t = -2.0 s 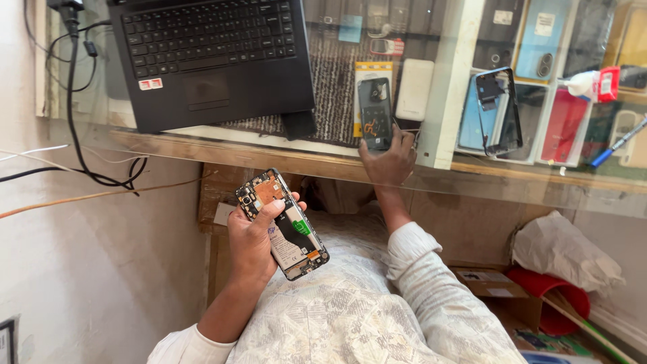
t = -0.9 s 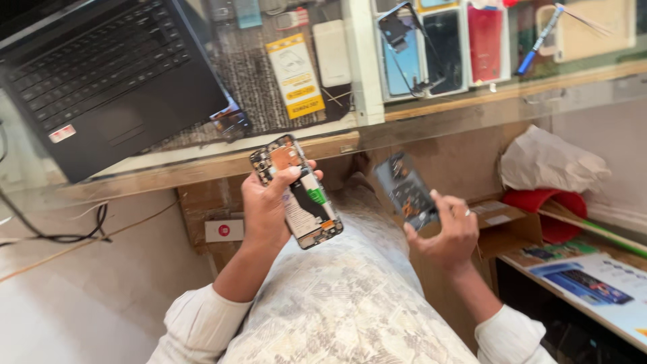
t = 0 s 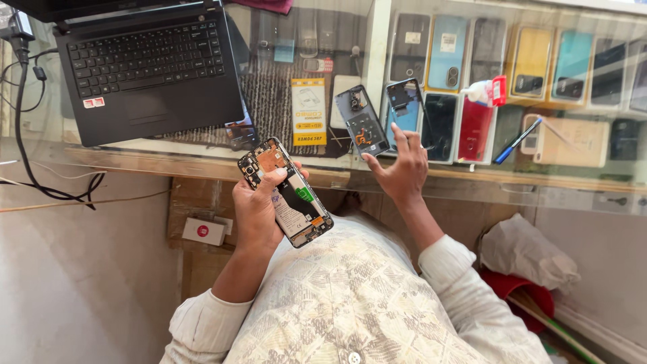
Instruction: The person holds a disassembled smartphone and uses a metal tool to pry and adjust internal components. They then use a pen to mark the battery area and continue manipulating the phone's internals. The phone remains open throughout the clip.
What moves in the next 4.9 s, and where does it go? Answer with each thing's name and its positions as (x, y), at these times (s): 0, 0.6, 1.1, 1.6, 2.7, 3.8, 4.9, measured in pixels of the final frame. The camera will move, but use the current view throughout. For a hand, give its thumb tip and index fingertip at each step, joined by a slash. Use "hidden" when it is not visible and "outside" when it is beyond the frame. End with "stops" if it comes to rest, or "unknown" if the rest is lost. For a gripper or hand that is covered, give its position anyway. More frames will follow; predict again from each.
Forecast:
opened smartphone with exposed battery: (286, 193) (338, 170) (340, 143) (325, 120) (378, 193) stops
small black speaker cover piece: hidden (435, 156) (407, 177) (369, 154) (394, 142) (395, 140) (405, 158)
left hand: (282, 171)/(286, 159) (333, 149)/(331, 136) (331, 123)/(326, 108) (314, 102)/(318, 87) (377, 152)/(396, 151) (377, 150)/(393, 157) (380, 149)/(388, 164)
right hand: (352, 141)/(390, 107) (440, 143)/(424, 136) (413, 179)/(413, 174) (372, 156)/(374, 154) (422, 140)/(416, 135) (404, 152)/(422, 143) (429, 161)/(423, 143)

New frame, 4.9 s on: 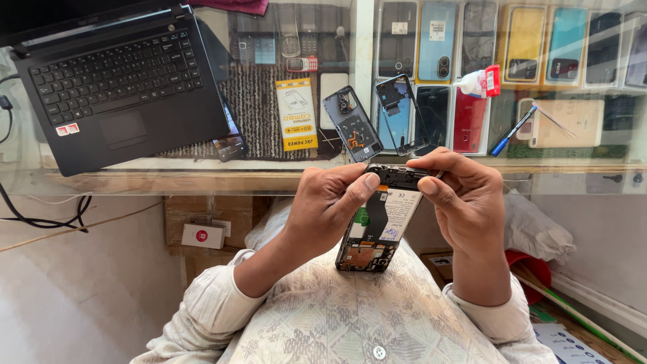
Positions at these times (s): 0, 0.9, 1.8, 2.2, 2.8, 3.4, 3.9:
opened smartphone with exposed battery: (379, 217) (371, 224) (368, 226) stops
small black speaker cover piece: (400, 177) (386, 181) (382, 178) (374, 184) (374, 182) (376, 184) (363, 182)
left hand: (374, 177)/(383, 187) (368, 177)/(369, 194) (382, 181)/(379, 185) (382, 188)/(377, 189) (372, 185)/(368, 191) (377, 187)/(372, 192) (390, 188)/(382, 175)
right hand: (426, 181)/(418, 160) (434, 177)/(408, 170) (422, 180)/(405, 170) (411, 187)/(406, 178) (413, 185)/(399, 175) (410, 192)/(403, 180) (397, 188)/(397, 177)

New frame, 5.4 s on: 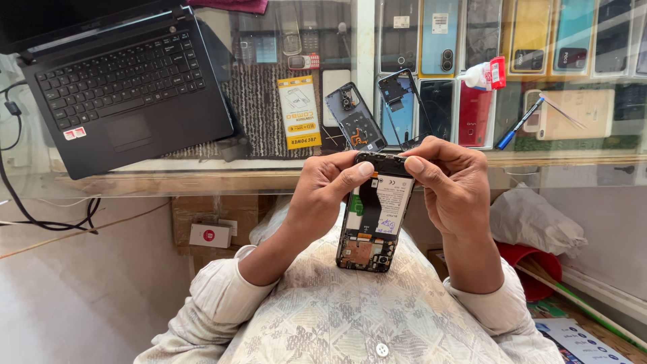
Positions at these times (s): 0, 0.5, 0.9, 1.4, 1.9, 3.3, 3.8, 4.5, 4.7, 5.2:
opened smartphone with exposed battery: (375, 212) (376, 206) (371, 192) (337, 174) (290, 177) (310, 198) (330, 177) (349, 166) (350, 171) (350, 175)
small black speaker cover piece: (386, 164) (389, 153) (406, 157) (378, 200) (310, 219) (317, 248) (343, 227) (346, 232) stops
small orange flex cable: (359, 136) (359, 136) (359, 136) (359, 136) (359, 136) (381, 133) (392, 154) (343, 170) (345, 171) (344, 179)
left hand: (364, 167)/(381, 174) (371, 190)/(386, 173) (358, 201)/(376, 175) (295, 147)/(317, 141) (273, 145)/(281, 141) (282, 191)/(300, 175) (307, 181)/(320, 152) (328, 179)/(343, 152) stops
right hand: (415, 160)/(408, 156) (421, 149)/(411, 146) (425, 151)/(404, 141) (378, 175)/(376, 162) (328, 183)/(327, 175) (382, 113)/(384, 114) (412, 151)/(416, 145) (326, 193)/(336, 180) (336, 193)/(341, 183) (343, 187)/(343, 178)

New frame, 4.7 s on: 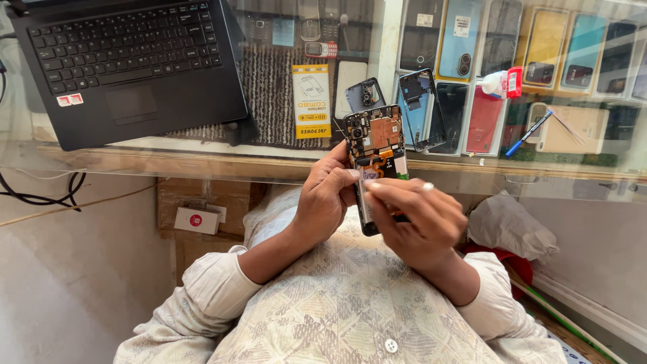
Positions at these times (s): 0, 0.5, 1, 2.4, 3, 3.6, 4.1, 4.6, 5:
opened smartphone with exposed battery: (377, 167) (378, 171) (381, 173) (387, 191) (393, 190) stops
small black speaker cover piece: (371, 229) (372, 229) (370, 233) (377, 242) (381, 238) stops
left hand: (352, 173)/(372, 147) (352, 172)/(372, 148) (361, 174)/(378, 157) (375, 187)/(391, 173) (380, 186)/(395, 174) (384, 188)/(400, 178) (382, 191)/(397, 181) (381, 186)/(396, 177) (382, 187)/(395, 177)
right hand: (370, 188)/(378, 179) (375, 183)/(378, 173) (373, 191)/(372, 182) (385, 192)/(431, 133) (392, 192)/(439, 131) (396, 196)/(442, 137) (393, 198)/(436, 138) stops

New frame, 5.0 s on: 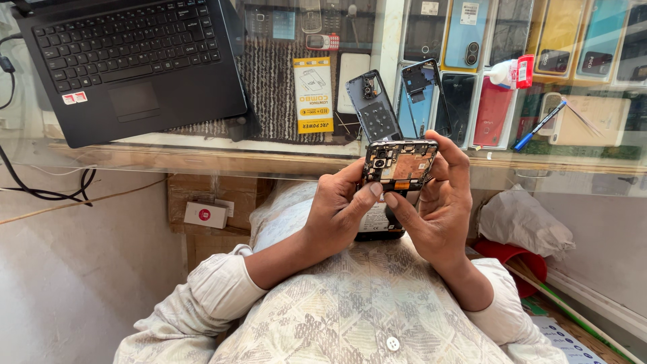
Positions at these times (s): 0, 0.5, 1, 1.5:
right hand: (388, 193)/(434, 131) (390, 198)/(430, 135) (389, 198)/(431, 136) (400, 185)/(408, 151)

